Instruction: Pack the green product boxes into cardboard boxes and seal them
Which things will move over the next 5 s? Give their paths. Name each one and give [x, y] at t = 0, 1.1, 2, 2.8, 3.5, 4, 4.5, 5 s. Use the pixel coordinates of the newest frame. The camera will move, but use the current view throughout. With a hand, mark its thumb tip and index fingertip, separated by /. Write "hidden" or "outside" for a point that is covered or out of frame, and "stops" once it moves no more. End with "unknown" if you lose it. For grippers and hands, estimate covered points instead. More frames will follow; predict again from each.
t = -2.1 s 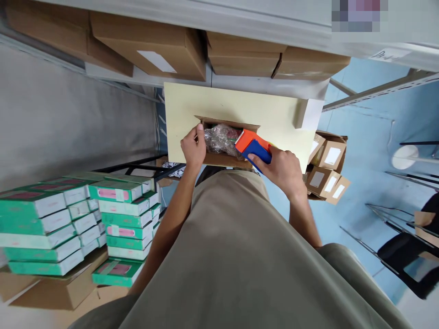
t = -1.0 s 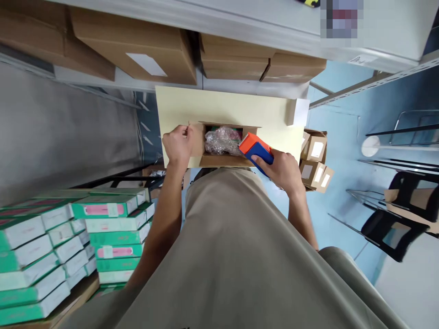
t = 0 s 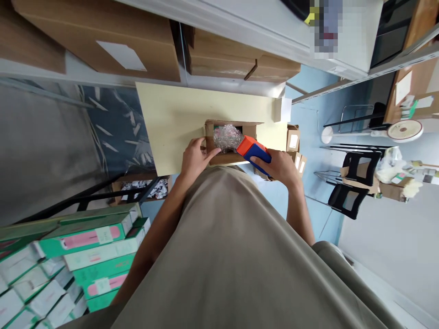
orange and blue tape dispenser: [254, 153] [277, 138] [283, 136] [280, 120] [262, 136] [262, 136] [271, 137] [271, 137]
left hand: [217, 148]/[208, 139] [226, 146]/[207, 114] [223, 152]/[219, 139] [241, 146]/[244, 138] [235, 152]/[234, 156] [247, 160]/[242, 146] [240, 154]/[240, 143] [221, 147]/[221, 138]
right hand: [250, 157]/[263, 164] [277, 142]/[273, 146] [282, 139]/[274, 142] [281, 121]/[276, 131] [257, 141]/[259, 141] [257, 142]/[260, 140] [246, 150]/[250, 127] [246, 143]/[240, 141]

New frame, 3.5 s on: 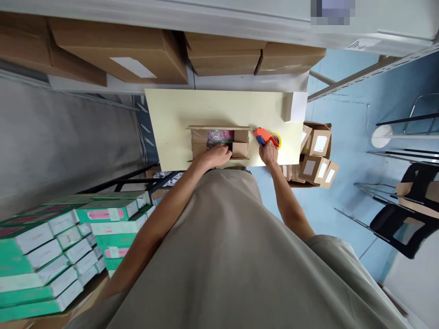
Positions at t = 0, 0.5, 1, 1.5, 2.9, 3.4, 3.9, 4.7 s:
orange and blue tape dispenser: [268, 138] [268, 138] [267, 141] [267, 141] [217, 147] [217, 147] [216, 146] [224, 145]
left hand: [228, 156]/[228, 160] [236, 166]/[233, 150] [228, 158]/[232, 146] [206, 151]/[209, 141] [202, 152]/[209, 146] [199, 142]/[200, 149] [193, 140]/[195, 143] [181, 139]/[183, 144]
right hand: [261, 144]/[264, 144] [261, 145]/[266, 142] [231, 155]/[238, 130] [240, 147]/[235, 144] [213, 156]/[227, 152] [213, 158]/[228, 151] [208, 156]/[225, 151] [217, 154]/[232, 153]

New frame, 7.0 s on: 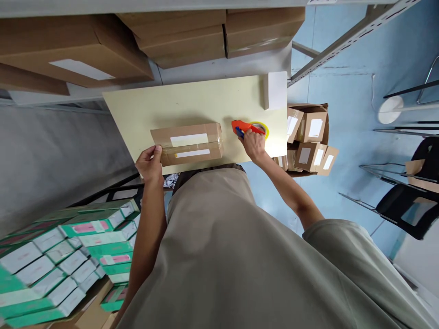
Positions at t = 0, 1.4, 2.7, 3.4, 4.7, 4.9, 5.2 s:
small brown cardboard box: [187, 143] [180, 133] [157, 117] stops
orange and blue tape dispenser: [250, 130] [240, 138] [246, 131] [218, 168] [238, 158] [231, 145] [227, 142]
left hand: [157, 148]/[155, 146] [157, 157]/[158, 145] [212, 160]/[212, 155] [212, 165]/[212, 159] [192, 157]/[192, 160] [184, 147]/[186, 150] [178, 140]/[183, 142]
right hand: [237, 134]/[242, 136] [206, 152]/[207, 154] [241, 135]/[245, 132] [220, 169]/[221, 161] [246, 160]/[251, 150] [237, 148]/[243, 138] [232, 146]/[239, 137]

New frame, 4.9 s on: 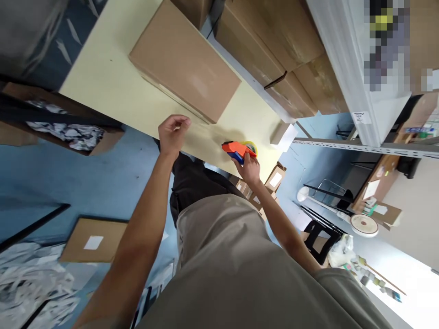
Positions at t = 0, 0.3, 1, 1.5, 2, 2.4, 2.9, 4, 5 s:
small brown cardboard box: [185, 62] [185, 62] [186, 60] [209, 71] [212, 78] [215, 82] [187, 82] [186, 90] [188, 96]
orange and blue tape dispenser: [239, 152] [236, 147] [235, 148] [225, 147] [267, 140] [254, 117] [213, 127] [230, 134] [244, 129]
left hand: [192, 117]/[186, 122] [192, 106]/[188, 111] [205, 97]/[190, 90] [213, 106]/[198, 89] [216, 110]/[204, 99] [208, 112]/[199, 92] [210, 84]/[203, 50] [207, 124]/[219, 99] [206, 135]/[216, 116]
right hand: [233, 158]/[242, 153] [229, 153]/[238, 150] [225, 154]/[232, 153] [210, 155]/[213, 153] [252, 141]/[255, 142] [242, 118]/[243, 117] [203, 135]/[196, 131] [224, 142]/[217, 136] [231, 132]/[234, 133]

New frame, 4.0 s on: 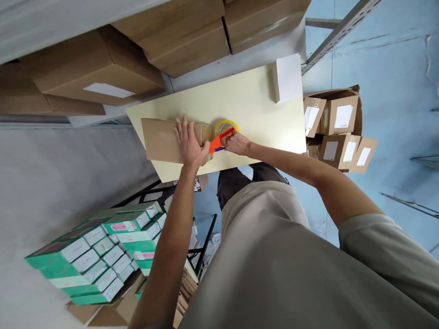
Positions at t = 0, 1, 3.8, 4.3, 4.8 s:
small brown cardboard box: [176, 142] [179, 144] [182, 151] [187, 142] [183, 143]
orange and blue tape dispenser: [222, 138] [228, 123] [231, 112] stops
left hand: [205, 145]/[196, 122] [211, 152]/[206, 133] [163, 150]/[171, 148] [172, 165]/[170, 150] [164, 159]/[156, 145]
right hand: [228, 144]/[223, 142] [225, 133]/[230, 129] [195, 151]/[205, 147] [206, 163]/[212, 146] [238, 135]/[238, 117]

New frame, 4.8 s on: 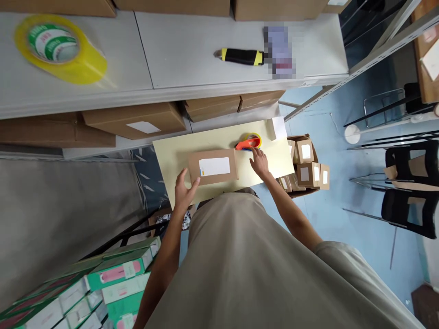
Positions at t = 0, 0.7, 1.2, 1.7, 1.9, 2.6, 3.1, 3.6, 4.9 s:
orange and blue tape dispenser: [249, 143] [247, 142] [233, 104] [172, 49] [169, 49] [161, 52] stops
white label sheet: [279, 127] [279, 127] [279, 127] [279, 127] [279, 127] [279, 127] [278, 124] [284, 120] [276, 105]
left hand: [198, 178]/[188, 168] [236, 157]/[230, 157] [240, 125]/[232, 121] [215, 110]/[207, 102] [235, 128]/[231, 124] [269, 142]/[265, 139] [269, 145]/[266, 141] [276, 131]/[268, 123] [274, 135]/[268, 126]
right hand: [251, 159]/[250, 148] [250, 150]/[248, 145] [243, 122]/[240, 123] [180, 65]/[175, 48] [184, 68]/[172, 35] [276, 135]/[279, 133] [282, 132]/[279, 135] [292, 117]/[285, 120] [268, 95]/[272, 101]

